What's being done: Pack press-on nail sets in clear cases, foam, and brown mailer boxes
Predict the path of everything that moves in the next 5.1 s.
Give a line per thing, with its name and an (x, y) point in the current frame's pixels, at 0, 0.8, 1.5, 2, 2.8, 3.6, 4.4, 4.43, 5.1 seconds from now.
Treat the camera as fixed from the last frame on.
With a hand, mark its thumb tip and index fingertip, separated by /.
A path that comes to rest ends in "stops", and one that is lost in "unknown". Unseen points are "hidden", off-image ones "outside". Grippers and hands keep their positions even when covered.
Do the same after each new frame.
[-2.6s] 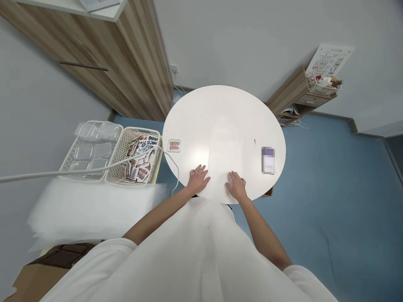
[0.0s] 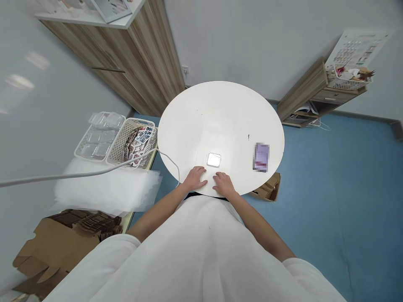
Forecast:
white foam wrap sheet: (219, 148) (215, 150) (214, 155) (215, 153) (209, 162) (208, 160) (208, 162) (208, 162) (208, 158)
left hand: (206, 181)/(207, 171) (198, 169)/(201, 169) (201, 160)/(201, 152) (208, 168)/(214, 159) (202, 181)/(205, 177) (193, 164)/(192, 164) (202, 178)/(206, 169) (202, 178)/(206, 170) (194, 159)/(190, 162)
right hand: (214, 185)/(213, 178) (227, 178)/(223, 175) (228, 166)/(228, 160) (219, 168)/(217, 164) (209, 182)/(210, 179) (222, 172)/(220, 168) (210, 180)/(209, 170) (210, 181)/(209, 171) (220, 163)/(221, 164)

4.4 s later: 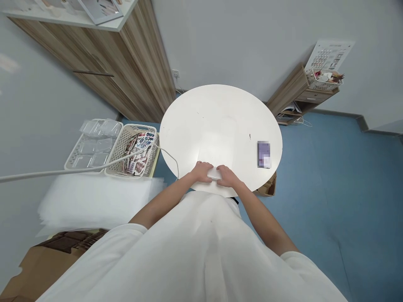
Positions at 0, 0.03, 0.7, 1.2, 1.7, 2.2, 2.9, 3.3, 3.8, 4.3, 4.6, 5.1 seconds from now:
left hand: (211, 180)/(214, 171) (211, 180)/(213, 171) (200, 162)/(197, 165) (209, 170)/(208, 158) (209, 174)/(210, 168) (204, 167)/(200, 169) (200, 166)/(196, 167) (208, 175)/(211, 162) (209, 169)/(208, 164) (200, 162)/(196, 166) (199, 162)/(197, 156) (213, 170)/(216, 161)
right hand: (219, 181)/(216, 171) (219, 181)/(217, 172) (226, 164)/(227, 164) (217, 172)/(217, 161) (216, 177)/(218, 172) (221, 168)/(222, 170) (229, 170)/(231, 164) (217, 178)/(215, 164) (221, 171)/(220, 168) (222, 160)/(225, 165) (224, 160)/(227, 159) (221, 160)/(224, 157)

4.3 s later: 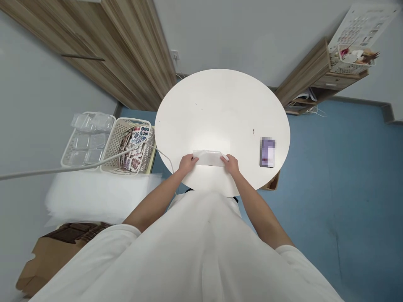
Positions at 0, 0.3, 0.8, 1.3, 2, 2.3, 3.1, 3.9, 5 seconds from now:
white foam wrap sheet: (209, 158) (211, 158) (211, 157) (213, 164) (209, 163) (207, 163) (209, 164) (211, 162) (211, 171)
left hand: (197, 159)/(193, 163) (196, 159)/(195, 153) (211, 168)/(214, 158) (215, 180)/(220, 169) (211, 178)/(215, 170) (201, 168)/(196, 159) (204, 173)/(205, 171) (208, 176)/(210, 167) (210, 182)/(211, 171)
right hand: (221, 157)/(224, 162) (223, 157)/(227, 155) (220, 158)/(224, 154) (225, 167)/(227, 169) (216, 174)/(217, 162) (214, 174)/(215, 162) (207, 176)/(210, 165) (212, 170)/(212, 164) (212, 179)/(214, 176)

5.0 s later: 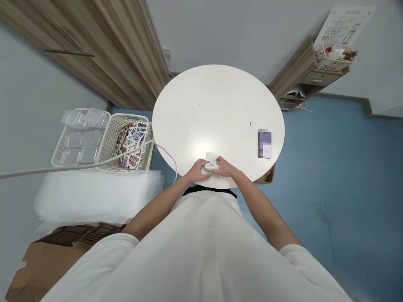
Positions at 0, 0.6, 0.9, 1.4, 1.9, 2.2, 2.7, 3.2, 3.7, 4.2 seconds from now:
white foam wrap sheet: (212, 164) (211, 155) (211, 154) (211, 155) (188, 144) (171, 135) (167, 130) stops
left hand: (211, 174)/(211, 164) (208, 157)/(199, 152) (207, 160)/(201, 156) (206, 163)/(204, 158) (185, 153)/(182, 148) (168, 146)/(166, 139) (166, 142)/(163, 134) (167, 144)/(161, 135) (173, 170)/(170, 165) (144, 203)/(141, 198)
right hand: (212, 172)/(214, 169) (214, 166)/(215, 156) (214, 170)/(214, 159) (217, 164)/(216, 158) (193, 154)/(194, 148) (175, 145)/(177, 138) (171, 140)/(174, 133) (172, 143)/(175, 133) (184, 166)/(182, 158) (167, 196)/(165, 193)

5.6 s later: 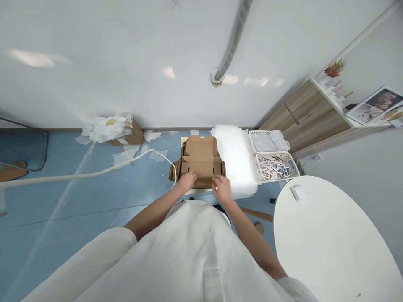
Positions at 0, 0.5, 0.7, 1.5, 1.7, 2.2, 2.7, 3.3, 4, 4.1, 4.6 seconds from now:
brown cardboard mailer box: (201, 159) (203, 158) (204, 158) (225, 168) (236, 174) (295, 214) (303, 246) (313, 249) (305, 243) (304, 243) (300, 242)
left hand: (196, 178)/(197, 181) (198, 176)/(202, 176) (201, 180)/(205, 180) (211, 181)/(205, 167) (216, 184)/(214, 170) (274, 207)/(275, 195) (292, 226)/(293, 221) (300, 225)/(304, 221) (292, 242)/(292, 249) (293, 243)/(293, 250) (296, 247)/(311, 241)
right hand: (214, 185)/(211, 179) (220, 177)/(224, 174) (225, 173)/(229, 167) (250, 185)/(249, 177) (263, 196)/(262, 187) (323, 258)/(316, 246) (328, 293)/(315, 282) (317, 289)/(324, 296) (336, 270)/(330, 269) (338, 271)/(329, 267) (333, 271)/(324, 263)

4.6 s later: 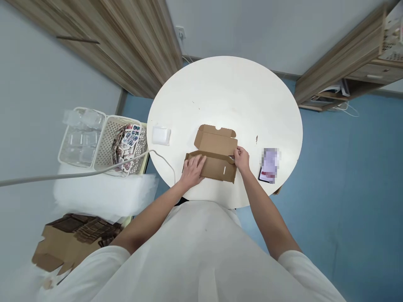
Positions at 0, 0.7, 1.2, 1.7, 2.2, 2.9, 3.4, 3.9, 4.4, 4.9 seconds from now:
brown cardboard mailer box: (213, 155) (206, 167) (203, 166) (201, 169) (200, 169) (200, 170) (200, 170) (203, 167) stops
left hand: (203, 177)/(206, 158) (195, 185)/(202, 164) (179, 174)/(181, 164) (183, 176)/(185, 168) (186, 175)/(186, 167) (184, 174)/(184, 169) (185, 193)/(188, 164) (187, 190)/(191, 161) stops
right hand: (236, 150)/(232, 148) (208, 190)/(213, 168) (208, 190)/(213, 169) (207, 189)/(210, 169) (201, 195)/(207, 170) (203, 195)/(205, 171) (206, 194)/(207, 170) (218, 188)/(233, 175) (212, 180)/(219, 173) (217, 180)/(218, 179)

